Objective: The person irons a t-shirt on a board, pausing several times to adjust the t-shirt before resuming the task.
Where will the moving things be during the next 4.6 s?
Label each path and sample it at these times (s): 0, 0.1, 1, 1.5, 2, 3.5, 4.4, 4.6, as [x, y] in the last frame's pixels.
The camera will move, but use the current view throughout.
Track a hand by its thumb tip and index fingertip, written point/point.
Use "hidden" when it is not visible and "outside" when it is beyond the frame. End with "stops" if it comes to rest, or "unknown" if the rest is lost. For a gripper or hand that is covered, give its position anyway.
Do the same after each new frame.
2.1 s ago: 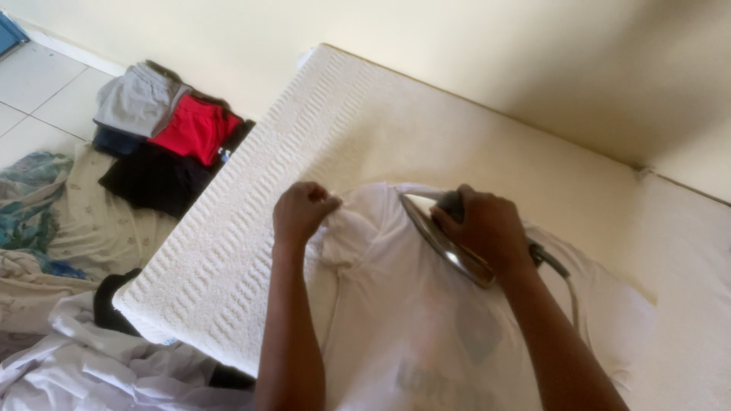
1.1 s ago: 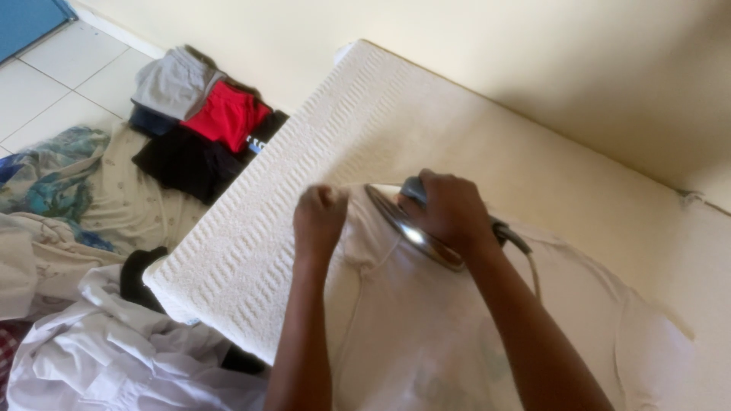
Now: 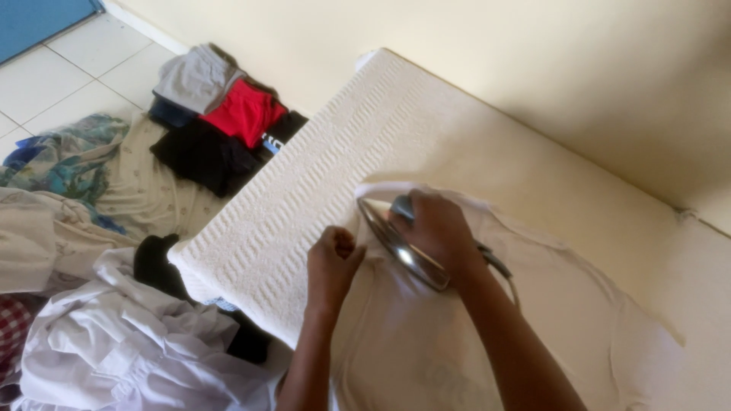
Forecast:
white t-shirt with heart print: [468, 325] [467, 326] [484, 335] [467, 351] [473, 362] [480, 386] stops
clothes iron: [409, 240] [407, 238] [442, 332] [429, 343] [435, 382] [537, 410] outside outside
left hand: [365, 250]/[350, 242] [365, 251]/[351, 243] [355, 245]/[346, 241] [367, 310]/[358, 306] [357, 311]/[354, 310] [466, 344]/[466, 306] stops
right hand: [391, 215]/[413, 210] [389, 212]/[411, 209] [421, 300]/[454, 306] [407, 316]/[439, 314] [410, 364]/[444, 351] [525, 362]/[561, 371] outside outside

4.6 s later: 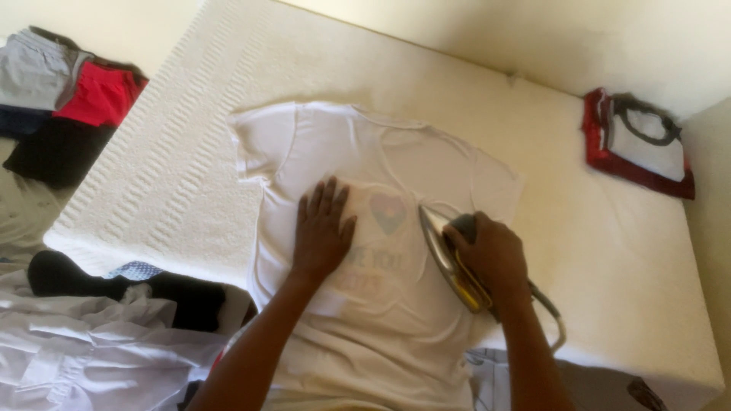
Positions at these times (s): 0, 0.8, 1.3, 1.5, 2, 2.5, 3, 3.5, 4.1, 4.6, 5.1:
clothes iron: [459, 259] [445, 261] [426, 296] [416, 292] [372, 280] [323, 259] [374, 270] [436, 283] [474, 251] [576, 260] [578, 276]
left hand: [355, 217]/[347, 188] [354, 218]/[346, 188] [342, 225]/[338, 197] [320, 243]/[326, 221] [247, 247]/[243, 248] [240, 247]/[237, 249] [272, 250]/[265, 225] [348, 237]/[356, 229] [362, 255]/[365, 243] [478, 313]/[488, 279] [494, 322]/[500, 287]
right hand: [445, 225]/[478, 232] [430, 224]/[461, 234] [403, 288]/[434, 280] [385, 288]/[421, 274] [336, 274]/[369, 260] [280, 258]/[308, 238] [340, 257]/[376, 250] [412, 261]/[449, 262] [468, 222]/[498, 230] [675, 266]/[638, 277] [665, 316]/[634, 306]

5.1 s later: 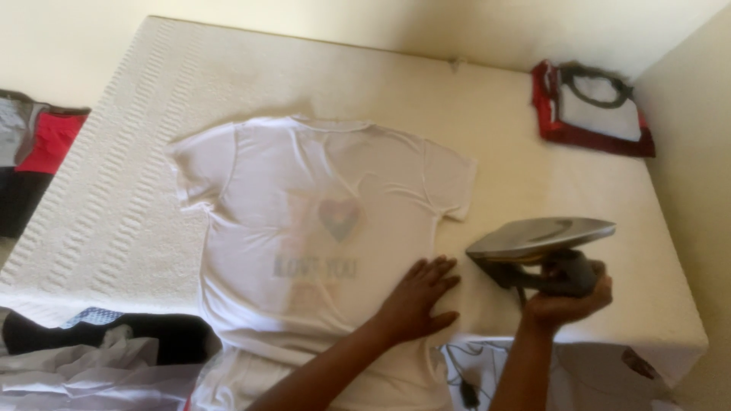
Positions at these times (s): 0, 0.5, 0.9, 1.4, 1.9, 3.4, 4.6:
white t-shirt with heart print: [323, 257] [331, 250] [334, 236] [344, 181] [344, 177] [338, 208] [332, 194]
clothes iron: [539, 253] [545, 252] [545, 252] [545, 252] [545, 252] [545, 252] [520, 237]
left hand: [454, 314]/[456, 278] [260, 171]/[259, 164] [235, 143]/[226, 133] [223, 51]/[219, 45] [250, 49]/[238, 34] [209, 289]/[208, 298] [451, 298]/[446, 257]
right hand: [612, 284]/[583, 277] [424, 210]/[438, 195] [415, 150]/[427, 137] [454, 70]/[465, 67] [416, 67]/[430, 46] [458, 305]/[463, 305] [549, 241]/[547, 253]

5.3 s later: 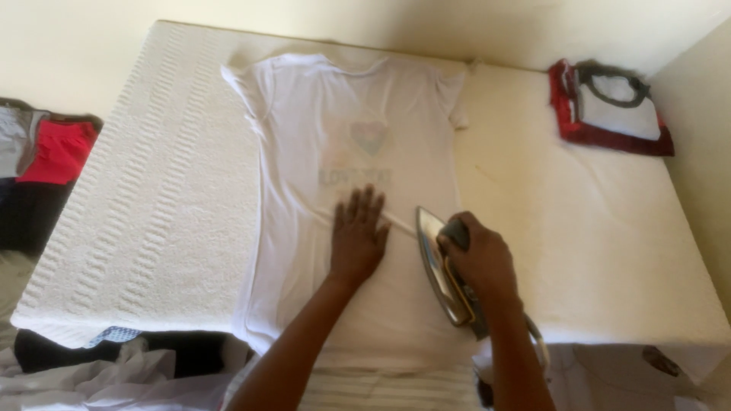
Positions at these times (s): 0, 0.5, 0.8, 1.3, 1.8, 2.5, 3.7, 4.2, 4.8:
clothes iron: [450, 268] [461, 231] [453, 235] [428, 260] [401, 243] [363, 227] [304, 202] [294, 176] [311, 221]
left hand: [388, 224]/[382, 195] [380, 216]/[362, 185] [377, 216]/[360, 186] [337, 220]/[322, 190] [335, 220]/[321, 190] [258, 214]/[244, 200] [246, 209]/[243, 214] stops
right hand: [439, 238]/[453, 222] [455, 197]/[475, 188] [444, 204]/[463, 193] [408, 238]/[419, 223] [378, 222]/[388, 206] [335, 206]/[349, 188] [266, 180]/[281, 162] [261, 147]/[275, 132] [273, 203]/[289, 182]

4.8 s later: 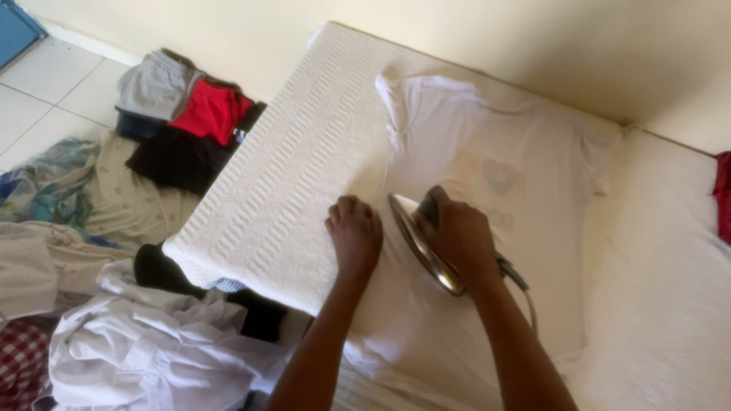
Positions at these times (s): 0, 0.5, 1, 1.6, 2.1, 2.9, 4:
white t-shirt with heart print: [485, 237] [485, 237] [483, 241] [484, 245] [479, 244] [478, 254] [478, 254]
clothes iron: [429, 242] [431, 269] [425, 293] [418, 307] [434, 318] [498, 359] [550, 362]
left hand: [374, 215]/[369, 217] [370, 269]/[360, 265] [357, 272]/[354, 277] [366, 281]/[355, 271] [361, 281]/[355, 276] [461, 289]/[455, 267] [465, 298]/[462, 262]
right hand: [414, 219]/[429, 203] [412, 249]/[427, 231] [406, 273]/[419, 254] [401, 291]/[412, 269] [412, 303]/[424, 277] [475, 329]/[496, 315] [542, 328]/[565, 317]

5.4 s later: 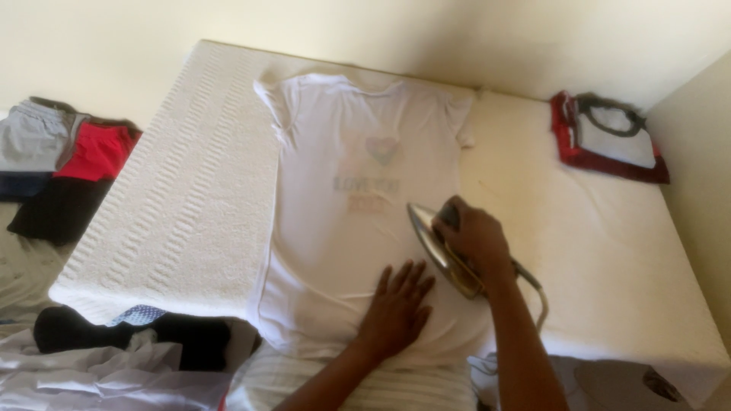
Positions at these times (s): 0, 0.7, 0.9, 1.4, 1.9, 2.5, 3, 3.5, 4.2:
white t-shirt with heart print: [368, 219] [368, 219] [368, 219] [368, 219] [368, 219] [368, 219] [377, 218] [374, 226] [398, 117]
clothes iron: [448, 248] [514, 276] [554, 265] [574, 272] [572, 279] [578, 282] stops
left hand: [428, 308]/[433, 278] [406, 327]/[417, 308] [405, 327]/[416, 308] [404, 325]/[415, 308] [402, 327]/[414, 308] [394, 328]/[406, 310] [283, 312]/[272, 304] [270, 321]/[273, 323] [238, 93]/[239, 101]
right hand: [434, 223]/[452, 213] [523, 239]/[532, 265] [601, 244]/[592, 269] [634, 297]/[599, 294] [637, 307]/[598, 299] [657, 341]/[644, 321] [472, 319]/[484, 314] [472, 336]/[465, 324] [541, 148]/[552, 145]

